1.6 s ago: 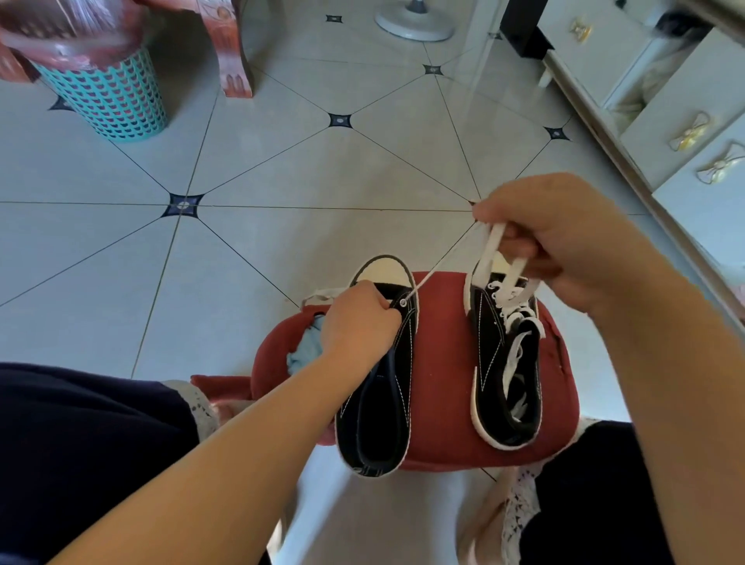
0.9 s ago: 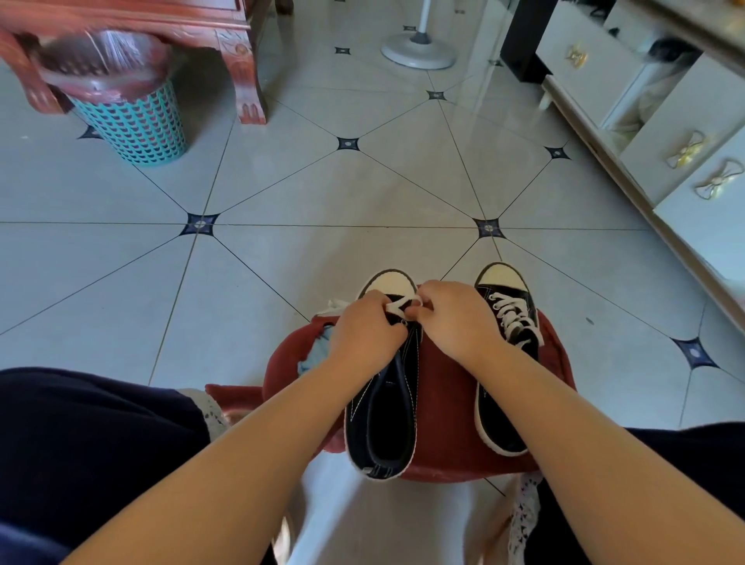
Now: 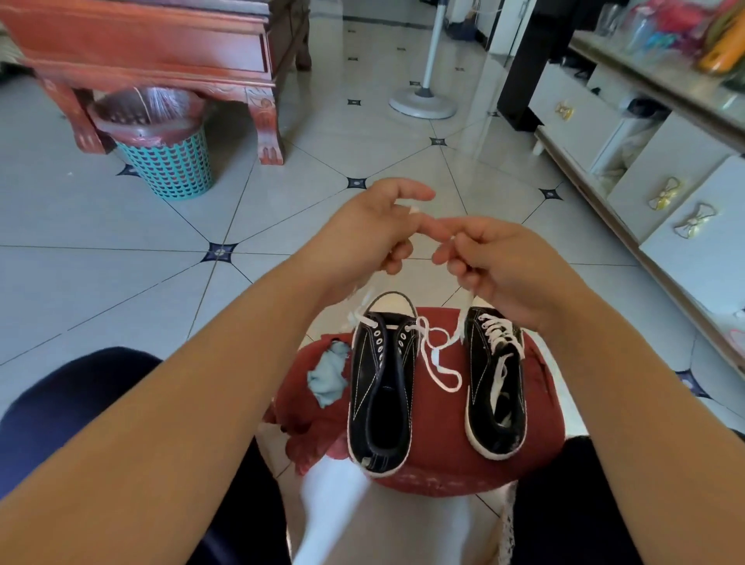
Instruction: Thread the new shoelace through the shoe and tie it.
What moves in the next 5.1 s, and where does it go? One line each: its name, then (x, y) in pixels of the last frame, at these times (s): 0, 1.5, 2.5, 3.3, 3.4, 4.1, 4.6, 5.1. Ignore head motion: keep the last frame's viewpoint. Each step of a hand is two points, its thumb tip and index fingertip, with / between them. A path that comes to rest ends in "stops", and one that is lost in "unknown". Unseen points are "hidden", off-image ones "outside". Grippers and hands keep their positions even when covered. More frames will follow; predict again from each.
white shoelace: (428, 344) (419, 328) (395, 320) (372, 327) (372, 327) (370, 317) (380, 320) (396, 321)
left hand: (418, 222)/(434, 199) (374, 275)/(383, 287) (370, 324)/(373, 321) (367, 329)/(364, 324) (368, 330)/(367, 323) (370, 331)/(372, 329) (378, 330)/(372, 327) (379, 322)/(374, 324)
right hand: (450, 240)/(421, 230) (427, 290)/(411, 283) (389, 302)/(390, 290) (381, 332)/(373, 325) (376, 331)/(372, 326) (373, 330)/(371, 327) (387, 313)/(390, 318) (405, 304)/(400, 304)

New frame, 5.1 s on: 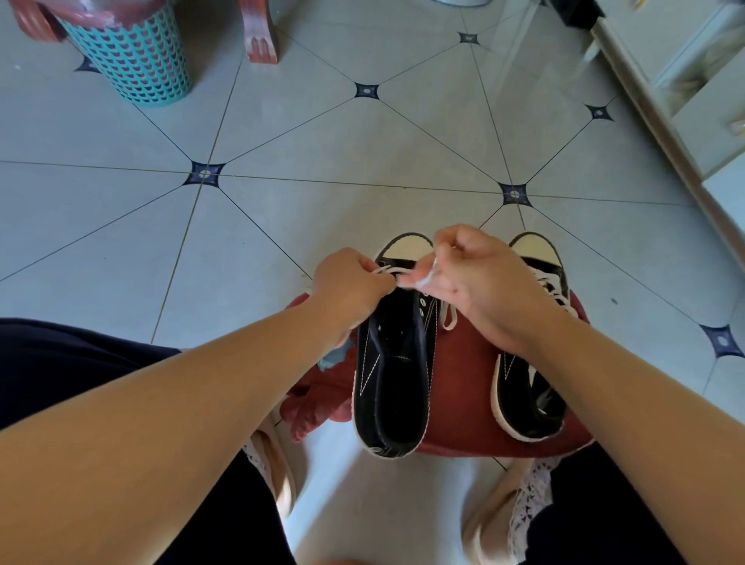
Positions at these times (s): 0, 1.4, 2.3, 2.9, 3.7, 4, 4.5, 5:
white shoelace: (419, 278) (454, 284) (448, 308) (445, 318) (443, 311) (442, 310) (437, 311) (419, 283)
left hand: (395, 275)/(389, 278) (386, 270)/(377, 260) (426, 236)/(416, 215) (410, 268)/(421, 265) (404, 280)/(427, 266) (410, 282)/(432, 262) (411, 280)/(429, 264) (382, 248)/(392, 226)
right hand: (432, 256)/(427, 257) (500, 264)/(499, 274) (446, 217)/(448, 213) (442, 285)/(433, 290) (437, 286)/(429, 287) (435, 287)/(432, 289) (428, 289)/(428, 282) (416, 285)/(411, 278)

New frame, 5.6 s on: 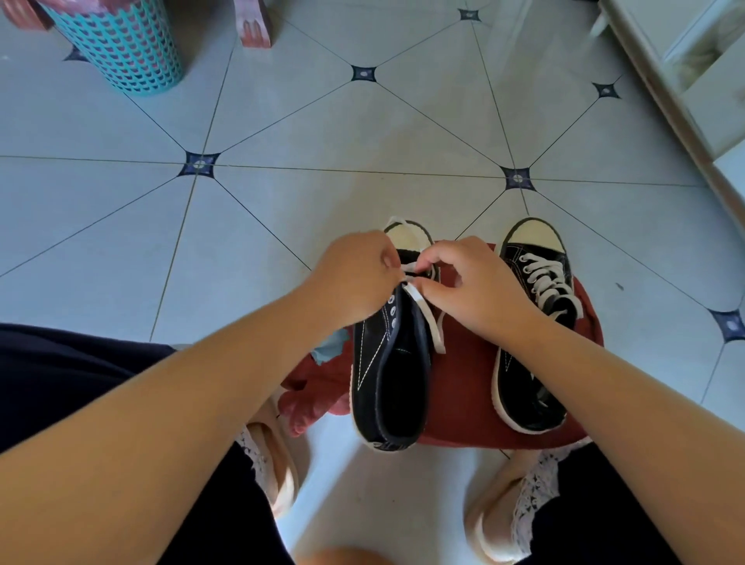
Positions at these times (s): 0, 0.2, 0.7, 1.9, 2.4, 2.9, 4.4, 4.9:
white shoelace: (412, 285) (416, 298) (390, 267) (411, 295) (392, 258) (413, 281) (394, 265) (392, 270)
left hand: (397, 264)/(393, 270) (396, 268)/(385, 273) (387, 207)/(401, 210) (389, 259)/(379, 282) (353, 188)/(343, 189) (407, 263)/(389, 266) (374, 225)/(373, 225) (354, 262)/(359, 263)
right hand: (406, 278)/(413, 273) (402, 282)/(406, 273) (404, 285)/(411, 275) (404, 283)/(409, 263) (402, 277)/(413, 259) (404, 277)/(406, 256) (398, 275)/(409, 253) (398, 277)/(416, 244)

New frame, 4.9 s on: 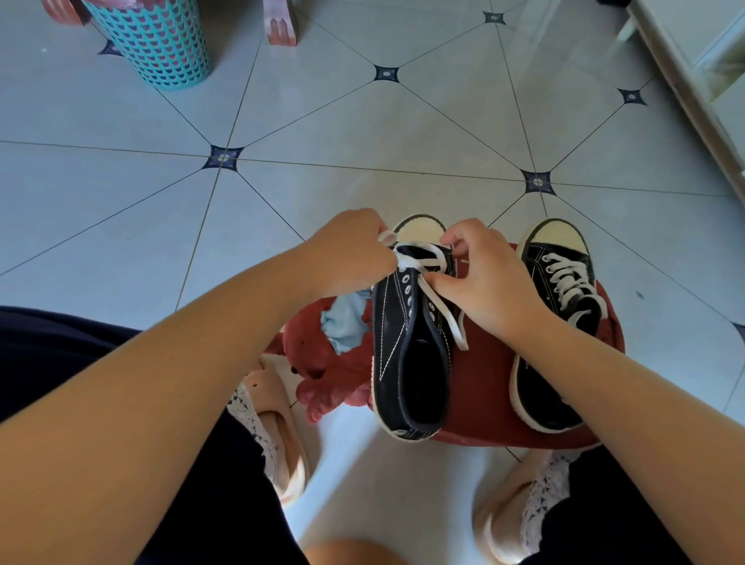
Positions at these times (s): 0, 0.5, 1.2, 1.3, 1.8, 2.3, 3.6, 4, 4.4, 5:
white shoelace: (417, 263) (412, 262) (410, 258) (417, 264) (401, 265) (399, 264) (437, 255) (439, 252) (433, 267) (421, 268)
left hand: (379, 253)/(385, 254) (382, 267)/(410, 198) (409, 282)/(428, 230) (435, 244)/(414, 254) (386, 268)/(392, 271) (375, 267)/(379, 278) (396, 274)/(416, 265) (416, 250)/(419, 255) (406, 284)/(430, 265) (397, 283)/(392, 253)
right hand: (420, 271)/(439, 240) (417, 245)/(404, 248) (422, 242)/(418, 247) (429, 242)/(425, 247) (421, 267)/(416, 257) (414, 280)/(401, 259) (476, 200)/(480, 168) (410, 284)/(404, 272) (405, 270)/(405, 266) (414, 272)/(419, 278)

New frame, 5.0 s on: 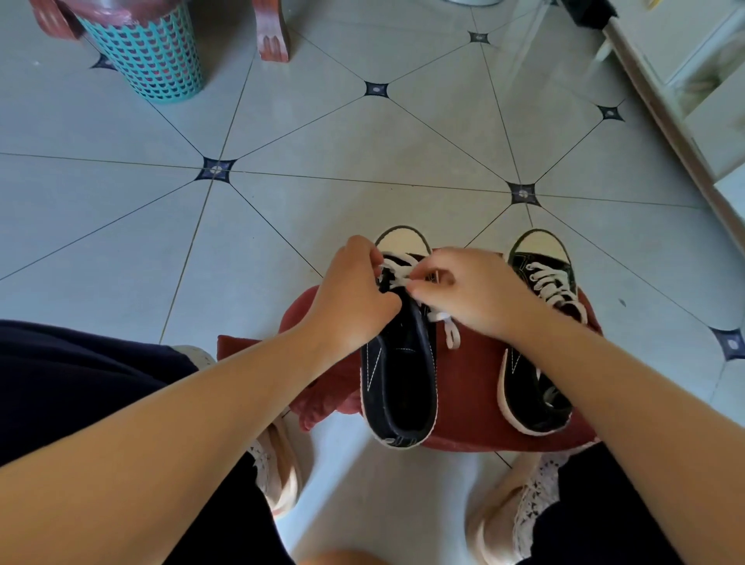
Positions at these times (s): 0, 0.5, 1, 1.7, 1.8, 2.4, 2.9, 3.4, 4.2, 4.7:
white shoelace: (410, 277) (417, 275) (436, 272) (423, 262) (409, 262) (407, 275) (422, 274) (410, 274) (404, 277) (403, 276)
left hand: (388, 292)/(382, 263) (373, 291)/(371, 264) (406, 272)/(413, 276) (401, 226)/(420, 220) (391, 219)/(413, 214) (361, 233)/(375, 249) (402, 279)/(399, 282) (405, 285)/(409, 278) (414, 287)/(416, 286) (390, 266)/(386, 279)
right hand: (403, 281)/(408, 286) (438, 234)/(453, 253) (435, 240)/(449, 266) (420, 237)/(432, 260) (404, 264)/(416, 266) (466, 281)/(443, 249) (450, 266)/(431, 258) (437, 278)/(425, 277) (427, 287)/(421, 287) (420, 291)/(407, 269)

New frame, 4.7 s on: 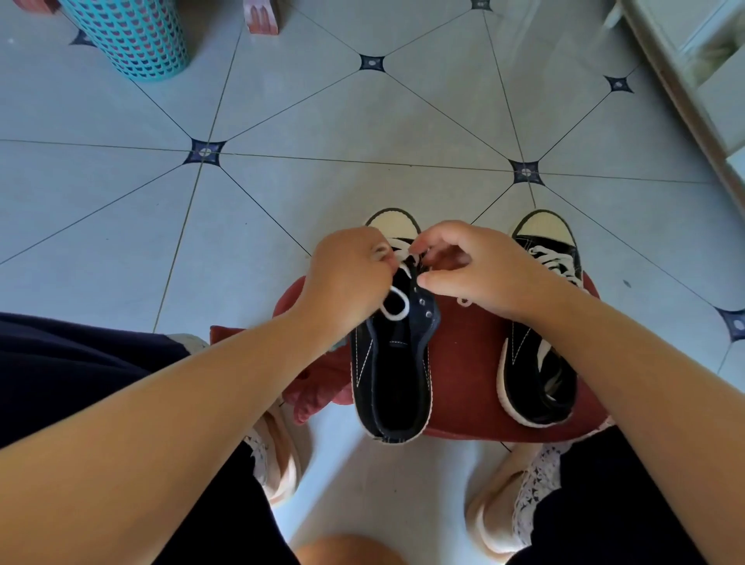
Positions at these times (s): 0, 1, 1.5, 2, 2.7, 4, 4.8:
white shoelace: (399, 262) (442, 266) (440, 248) (468, 237) (410, 269) (377, 266) (384, 262)
left hand: (385, 251)/(381, 266) (426, 275)/(430, 221) (425, 274)/(436, 238) (418, 269)/(438, 239) (406, 217)/(409, 211) (325, 199)/(340, 203) (365, 271)/(372, 274)
right hand: (417, 278)/(403, 254) (462, 223)/(468, 249) (472, 147)/(465, 175) (479, 125)/(473, 166) (409, 199)/(399, 214) (390, 278)/(386, 266) (398, 278)/(372, 240)

